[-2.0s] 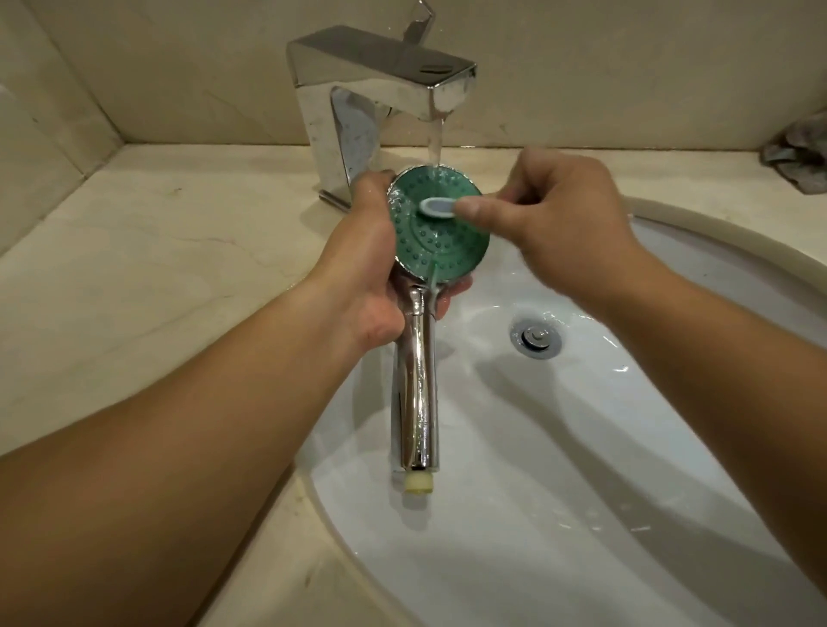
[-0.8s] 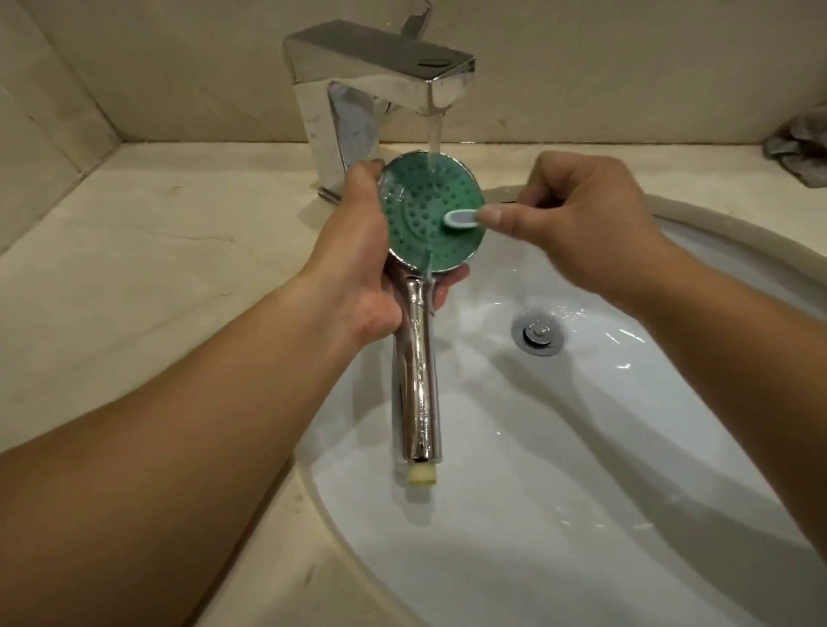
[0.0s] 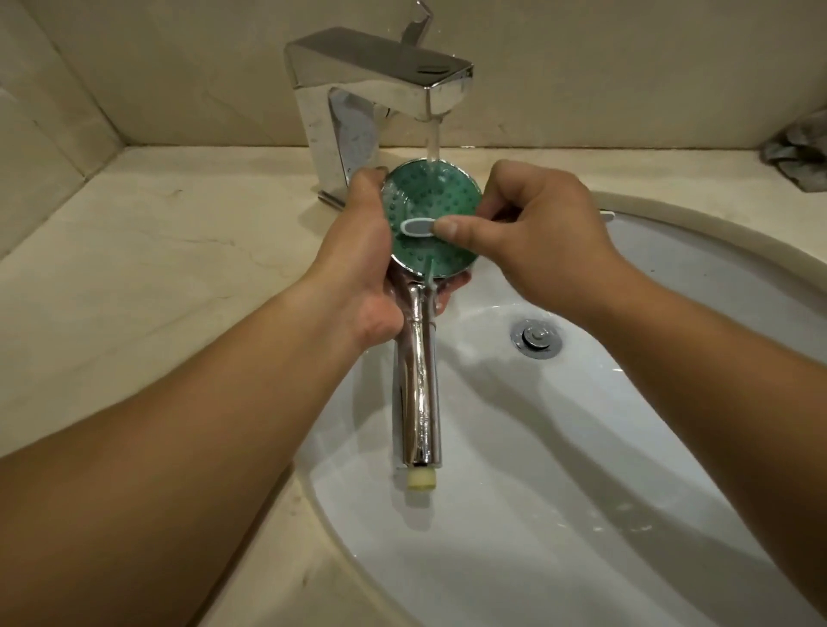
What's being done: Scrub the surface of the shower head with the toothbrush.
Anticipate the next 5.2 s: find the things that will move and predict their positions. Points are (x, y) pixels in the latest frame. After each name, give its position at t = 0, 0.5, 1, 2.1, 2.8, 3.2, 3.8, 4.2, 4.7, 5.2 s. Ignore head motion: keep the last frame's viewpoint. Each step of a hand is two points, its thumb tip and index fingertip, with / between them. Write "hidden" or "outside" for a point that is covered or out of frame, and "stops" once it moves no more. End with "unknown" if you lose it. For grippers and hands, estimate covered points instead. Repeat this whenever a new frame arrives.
chrome shower head with green face: (417, 292) (417, 293) (420, 295) (402, 285) (404, 282) (404, 285) (409, 285) stops
light blue and white toothbrush: (423, 228) (438, 202) (447, 190) (428, 255) (429, 251) (439, 253) (440, 227) (425, 255) (424, 227) (434, 197)
left hand: (391, 174)/(450, 213) (393, 172)/(448, 213) (394, 173)/(445, 215) (412, 168)/(467, 218) (408, 172)/(460, 214) (410, 175)/(458, 221) (412, 171)/(463, 225) (413, 175)/(461, 231) stops
right hand: (446, 210)/(498, 222) (450, 194)/(502, 215) (451, 186)/(498, 213) (441, 241)/(481, 219) (439, 239)/(486, 224) (448, 237)/(492, 228) (451, 220)/(497, 222) (438, 228)/(479, 229) (433, 215)/(484, 223) (435, 200)/(486, 218)

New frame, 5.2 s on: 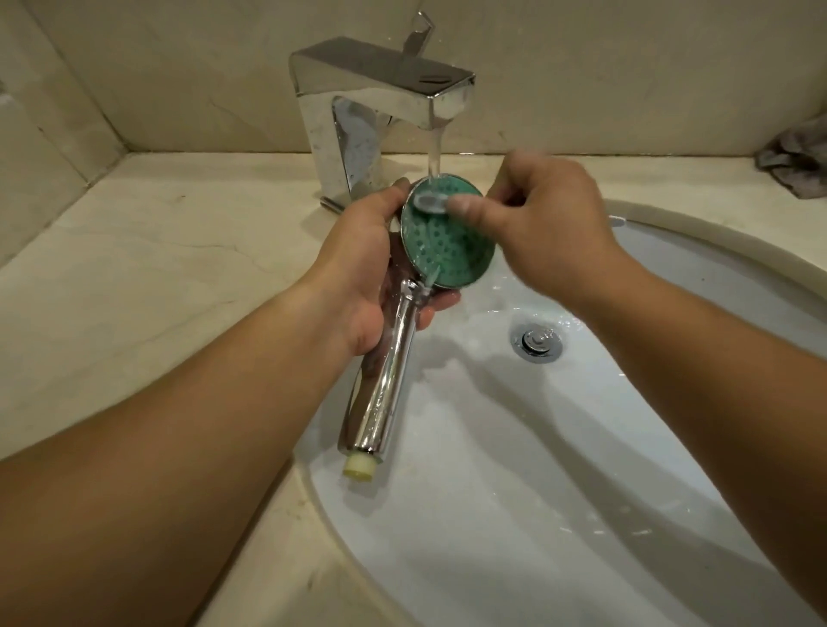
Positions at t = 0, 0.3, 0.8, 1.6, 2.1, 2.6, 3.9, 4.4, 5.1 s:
light blue and white toothbrush: (435, 203) (439, 199) (420, 217) (430, 193) (430, 190) (428, 185) (453, 258) (442, 263) (464, 247)
left hand: (409, 184)/(456, 236) (409, 185)/(456, 238) (402, 184)/(452, 232) (389, 182)/(456, 224) (387, 174)/(449, 221) (384, 172)/(447, 211) (378, 172)/(445, 215) stops
right hand: (437, 206)/(487, 224) (443, 193)/(494, 217) (435, 197)/(486, 220) (445, 186)/(498, 210) (447, 184)/(498, 208) (445, 177)/(496, 201) (465, 245)/(510, 240) (459, 248)/(502, 241) (474, 226)/(522, 228)

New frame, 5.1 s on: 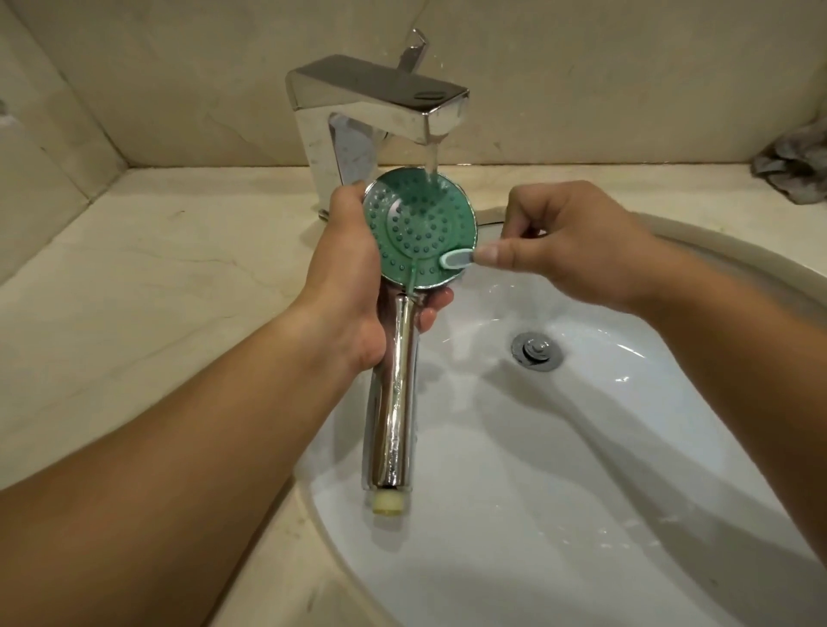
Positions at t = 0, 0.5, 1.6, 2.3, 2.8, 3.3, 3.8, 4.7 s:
chrome shower head with green face: (401, 306) (400, 306) (407, 306) (424, 311) (418, 309) (415, 308) (408, 303) (398, 289)
light blue and white toothbrush: (461, 259) (474, 241) (445, 216) (452, 191) (477, 204) (458, 188) (455, 201) (438, 259)
left hand: (377, 189)/(444, 230) (375, 188)/(441, 225) (381, 193)/(453, 225) (411, 195)/(473, 241) (403, 193)/(465, 235) (404, 195)/(464, 236) (387, 196)/(454, 222) (364, 194)/(430, 210)
right hand: (471, 239)/(519, 239) (481, 235)/(525, 238) (451, 215)/(505, 219) (458, 192)/(506, 212) (500, 199)/(521, 255) (473, 188)/(506, 250) (472, 208)/(508, 268) (464, 242)/(511, 296)

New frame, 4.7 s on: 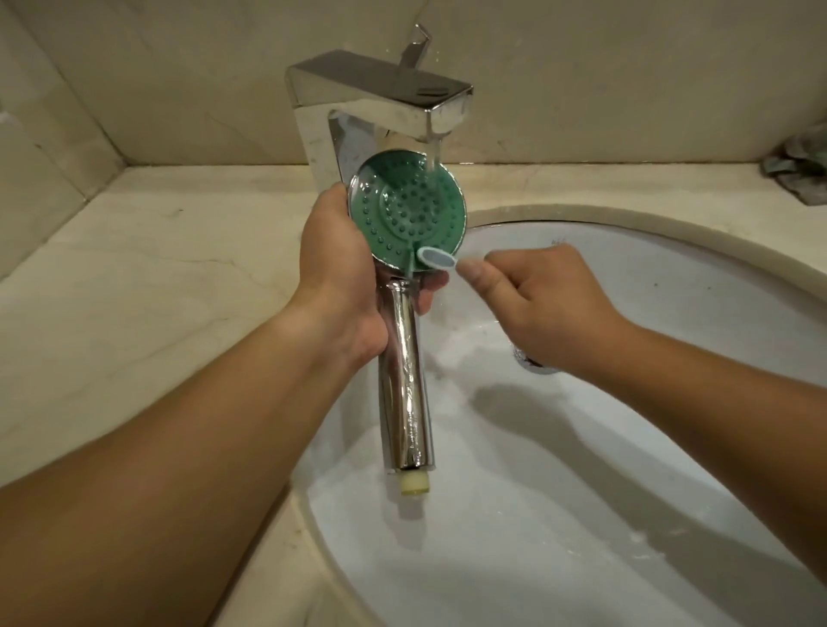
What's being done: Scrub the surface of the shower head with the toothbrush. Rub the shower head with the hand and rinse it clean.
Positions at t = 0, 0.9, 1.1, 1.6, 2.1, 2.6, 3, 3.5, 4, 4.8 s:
chrome shower head with green face: (399, 291) (404, 294) (405, 296) (406, 299) (410, 302) (409, 300) (409, 302) (409, 303) (405, 294) (419, 297)
light blue and white toothbrush: (441, 260) (440, 253) (438, 247) (431, 237) (429, 215) (432, 220) (440, 271) (417, 232) (464, 293) (563, 384)
left hand: (365, 194)/(433, 210) (375, 194)/(444, 215) (379, 194)/(448, 216) (383, 186)/(455, 214) (389, 180)/(463, 222) (394, 182)/(456, 219) (391, 184)/(460, 220) (391, 183)/(466, 220) (380, 185)/(448, 219) (361, 179)/(424, 213)
right hand: (467, 243)/(515, 299) (469, 234)/(516, 287) (461, 227)/(504, 285) (462, 220)/(490, 275) (453, 205)/(486, 259) (453, 211)/(493, 252) (464, 232)/(498, 275) (437, 212)/(487, 248) (487, 284)/(539, 320) (511, 186)/(487, 238)

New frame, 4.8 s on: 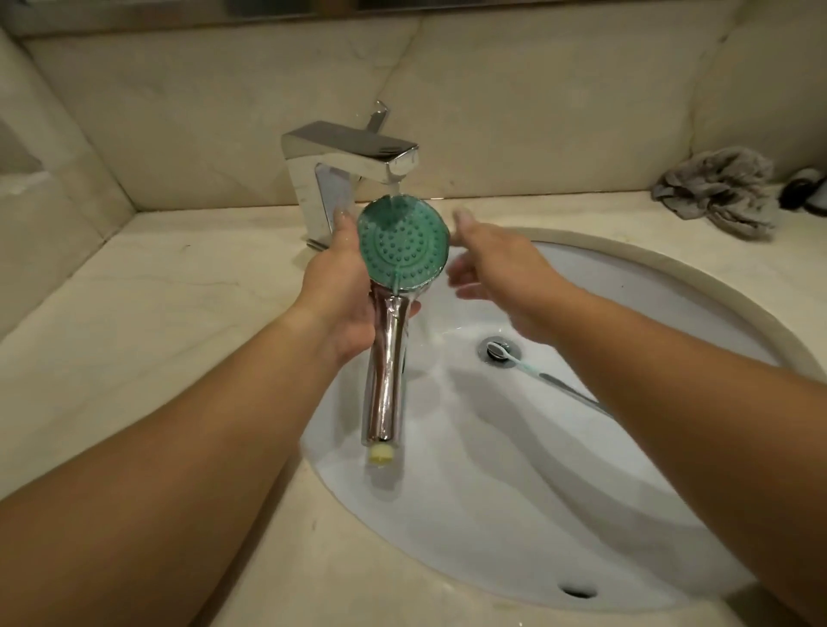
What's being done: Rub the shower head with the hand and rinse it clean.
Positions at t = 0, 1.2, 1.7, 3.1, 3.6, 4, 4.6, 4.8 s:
chrome shower head with green face: (392, 303) (408, 295) (406, 294) (401, 296) (395, 297) (397, 296) (405, 300) (404, 297)
left hand: (341, 212)/(392, 237) (365, 209)/(411, 220) (364, 207)/(405, 215) (356, 206)/(399, 213) (344, 209)/(395, 217) (347, 207)/(396, 217) (358, 215)/(409, 219) (359, 216)/(408, 218)
right hand: (454, 213)/(442, 253) (398, 215)/(411, 213) (369, 225)/(412, 211) (373, 215)/(408, 212) (387, 235)/(404, 217) (379, 243)/(404, 217) (398, 194)/(404, 216) (359, 214)/(408, 209)

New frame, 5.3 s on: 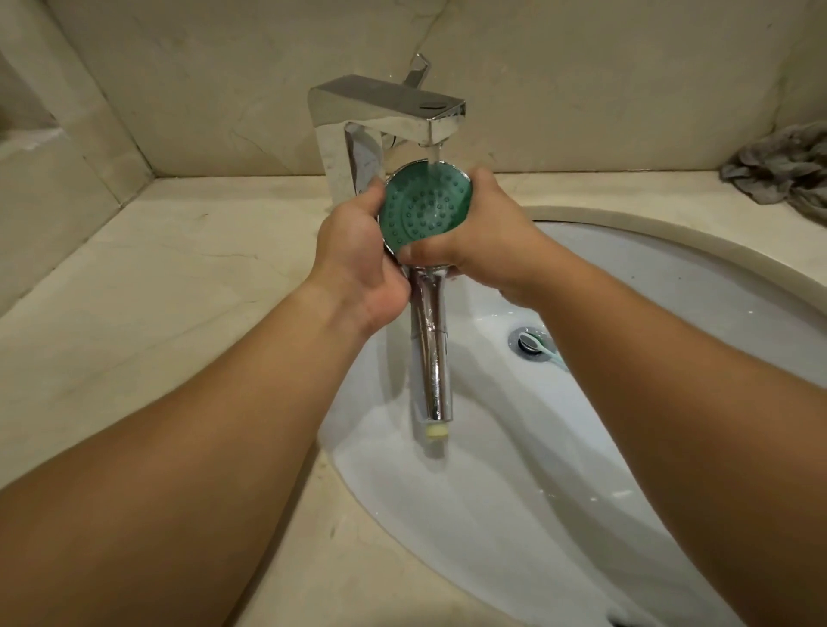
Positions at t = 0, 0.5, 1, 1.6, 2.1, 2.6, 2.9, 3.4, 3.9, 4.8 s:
chrome shower head with green face: (428, 278) (429, 281) (423, 273) (423, 270) (428, 270) (439, 262) (452, 276) (475, 266) (444, 255) (441, 255)
left hand: (374, 186)/(429, 192) (403, 180)/(440, 182) (382, 171)/(428, 182) (393, 167)/(415, 179) (394, 175)/(437, 182) (394, 176)/(426, 180) (387, 191)/(435, 197) (410, 184)/(454, 202) (386, 192)/(433, 195) (405, 185)/(443, 184)
right hand: (400, 259)/(442, 193) (437, 153)/(441, 191) (430, 251)/(436, 184) (411, 255)/(447, 173) (454, 181)/(433, 176) (483, 171)/(441, 181) (495, 184)/(425, 253) (445, 193)/(446, 234) (491, 169)/(460, 200) (492, 144)/(462, 192)

